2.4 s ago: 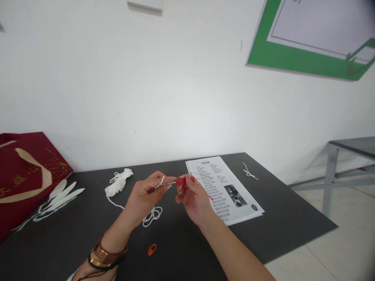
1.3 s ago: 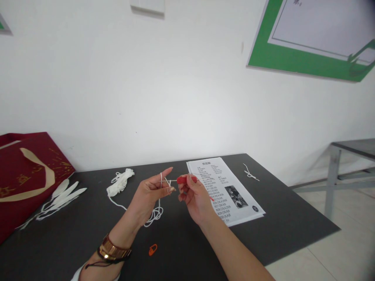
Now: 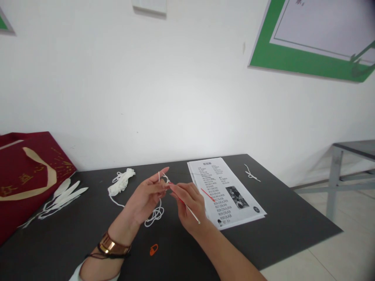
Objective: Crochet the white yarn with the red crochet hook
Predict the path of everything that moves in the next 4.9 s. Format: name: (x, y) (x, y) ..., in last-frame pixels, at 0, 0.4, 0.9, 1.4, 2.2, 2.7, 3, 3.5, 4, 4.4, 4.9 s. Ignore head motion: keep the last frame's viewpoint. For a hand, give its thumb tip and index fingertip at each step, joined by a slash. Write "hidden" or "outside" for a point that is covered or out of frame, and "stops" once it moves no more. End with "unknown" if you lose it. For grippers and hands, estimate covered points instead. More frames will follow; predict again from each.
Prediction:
red crochet hook: (180, 199) (186, 185) (189, 183) (184, 185) (181, 186) (181, 184) (184, 183) (181, 196) (188, 183) (188, 182) (181, 184)
left hand: (169, 185)/(170, 168) (163, 189)/(170, 167) (158, 190)/(170, 169) (166, 192)/(168, 165) (168, 191)/(167, 163) (168, 193)/(163, 160) (171, 186)/(161, 160) (166, 189)/(172, 170) (159, 190)/(169, 167) (156, 190)/(168, 168) (169, 194)/(167, 162)
right hand: (176, 197)/(168, 188) (187, 183)/(181, 184) (195, 178)/(190, 181) (188, 178)/(183, 184) (186, 179)/(181, 184) (186, 178)/(181, 181) (186, 180)/(180, 182) (177, 198)/(170, 189) (190, 180)/(185, 182) (194, 177)/(190, 180) (184, 180)/(179, 183)

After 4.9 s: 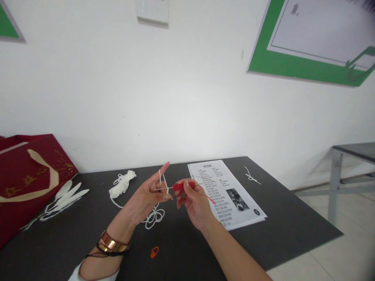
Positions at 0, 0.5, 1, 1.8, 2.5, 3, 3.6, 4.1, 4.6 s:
red crochet hook: (181, 186) (182, 183) (182, 184) (184, 189) (189, 184) (189, 184) (183, 184) stops
left hand: (170, 195)/(168, 165) (171, 195)/(171, 167) (169, 197)/(165, 163) (173, 188)/(161, 166) (159, 192)/(170, 169) (157, 194)/(170, 170) (171, 198)/(173, 169) (170, 195)/(168, 165) (174, 194)/(171, 165)
right hand: (185, 182)/(180, 185) (187, 179)/(183, 181) (187, 179)/(181, 182) (181, 191)/(176, 186) (192, 180)/(187, 182) (194, 179)/(190, 182) (187, 180)/(182, 182) stops

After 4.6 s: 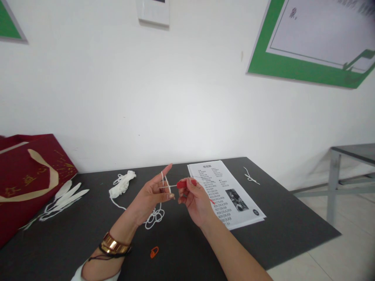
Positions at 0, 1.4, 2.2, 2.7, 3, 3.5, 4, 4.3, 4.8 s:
red crochet hook: (183, 184) (185, 182) (183, 192) (189, 185) (188, 185) (185, 184) stops
white working yarn: (168, 187) (166, 186) (162, 188) (160, 189) (161, 190) (164, 188) stops
left hand: (174, 194)/(171, 165) (173, 186)/(166, 162) (165, 193)/(169, 166) (161, 194)/(168, 166) (162, 193)/(168, 165) (168, 192)/(162, 160) (174, 194)/(164, 161) (169, 190)/(164, 163) (174, 194)/(162, 160)
right hand: (188, 179)/(183, 182) (190, 178)/(184, 180) (182, 192)/(177, 188) (194, 181)/(189, 184) (193, 179)/(189, 184) (190, 178)/(185, 182) stops

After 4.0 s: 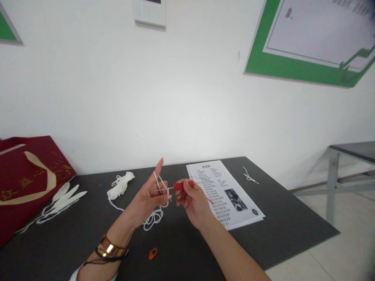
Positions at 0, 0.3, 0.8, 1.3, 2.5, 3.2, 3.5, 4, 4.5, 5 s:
white working yarn: (166, 190) (165, 190) (165, 190) (171, 191) (164, 189) (158, 192) (157, 192) (159, 195) (162, 192) (165, 192)
left hand: (172, 195)/(161, 162) (166, 191)/(162, 163) (172, 195)/(160, 161) (175, 194)/(170, 165) (172, 189)/(155, 162) (160, 197)/(166, 168) (157, 198)/(164, 167) (162, 199)/(166, 168) (167, 194)/(155, 161) (170, 197)/(167, 166)

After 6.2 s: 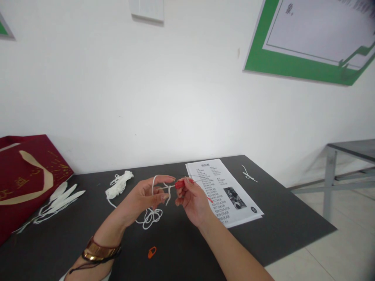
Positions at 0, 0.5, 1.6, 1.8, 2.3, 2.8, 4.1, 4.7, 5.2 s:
white working yarn: (167, 190) (168, 196) (171, 189) (169, 188) (167, 188) (165, 187) (154, 191) (159, 194) (163, 191)
left hand: (168, 194)/(173, 182) (162, 190)/(165, 188) (173, 194)/(175, 172) (172, 191)/(173, 170) (173, 188)/(157, 159) (172, 188)/(154, 162) (155, 194)/(160, 163) (163, 194)/(159, 160) (167, 196)/(155, 161)
right hand: (186, 178)/(180, 182) (185, 181)/(182, 186) (185, 179)/(182, 184) (186, 178)/(181, 183) (185, 179)/(179, 184) (181, 186)/(176, 185) (189, 180)/(185, 185) (185, 181)/(179, 187) (184, 180)/(180, 184)

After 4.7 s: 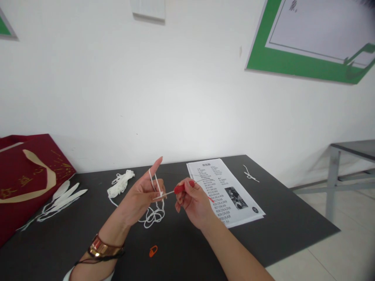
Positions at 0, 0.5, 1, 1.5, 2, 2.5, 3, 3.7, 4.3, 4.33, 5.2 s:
red crochet hook: (181, 188) (181, 185) (184, 187) (181, 196) (187, 195) (183, 197) (183, 195) (186, 187) (183, 188) (182, 188) (186, 184)
white working yarn: (161, 194) (164, 190) (169, 196) (169, 195) (161, 197) (167, 209) (166, 195) (171, 190) stops
left hand: (165, 193)/(161, 159) (169, 196)/(157, 160) (164, 199)/(174, 187) (157, 181)/(155, 192) (151, 178)/(151, 181) (169, 177)/(181, 184) (151, 172)/(166, 171) (171, 193)/(180, 184) (178, 195)/(181, 178) (178, 195)/(181, 178) (176, 188)/(171, 168)
right hand: (186, 180)/(181, 187) (186, 180)/(181, 183) (187, 179)/(184, 186) (182, 179)/(177, 196) (179, 193)/(180, 201) (174, 199)/(175, 207) (175, 192)/(174, 201) (189, 176)/(184, 183) (186, 179)/(179, 183) (186, 178)/(180, 183) (188, 178)/(184, 180)

